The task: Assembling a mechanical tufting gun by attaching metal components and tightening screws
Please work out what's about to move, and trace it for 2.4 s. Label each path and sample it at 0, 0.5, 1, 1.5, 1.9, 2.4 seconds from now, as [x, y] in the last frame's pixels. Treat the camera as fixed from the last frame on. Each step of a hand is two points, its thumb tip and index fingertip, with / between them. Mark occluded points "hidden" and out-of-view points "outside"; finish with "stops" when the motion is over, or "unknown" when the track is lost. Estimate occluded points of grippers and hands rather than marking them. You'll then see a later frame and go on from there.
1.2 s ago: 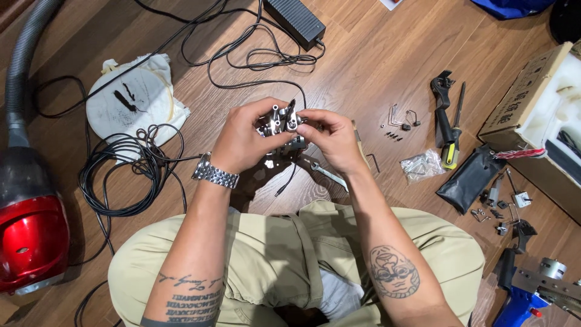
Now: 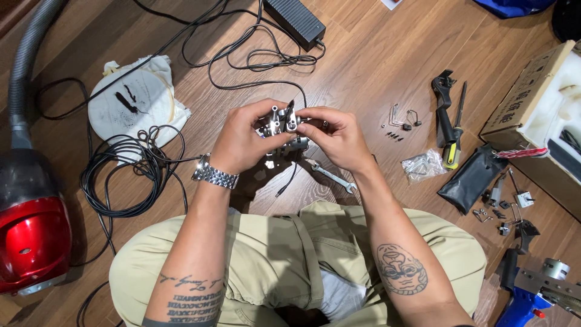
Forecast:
small black screw: [389, 134] [389, 134] [389, 134] [362, 129] [338, 124] [307, 119]
left hand: [287, 139]/[288, 107] [288, 140]/[287, 106] [298, 140]/[294, 102] [303, 135]/[298, 109] [302, 133]/[299, 111] [296, 136]/[292, 108]
right hand: [296, 131]/[296, 117] [296, 130]/[294, 116] [328, 119]/[320, 107] [389, 132]/[388, 125] [383, 121]/[379, 122] [310, 126]/[308, 110]

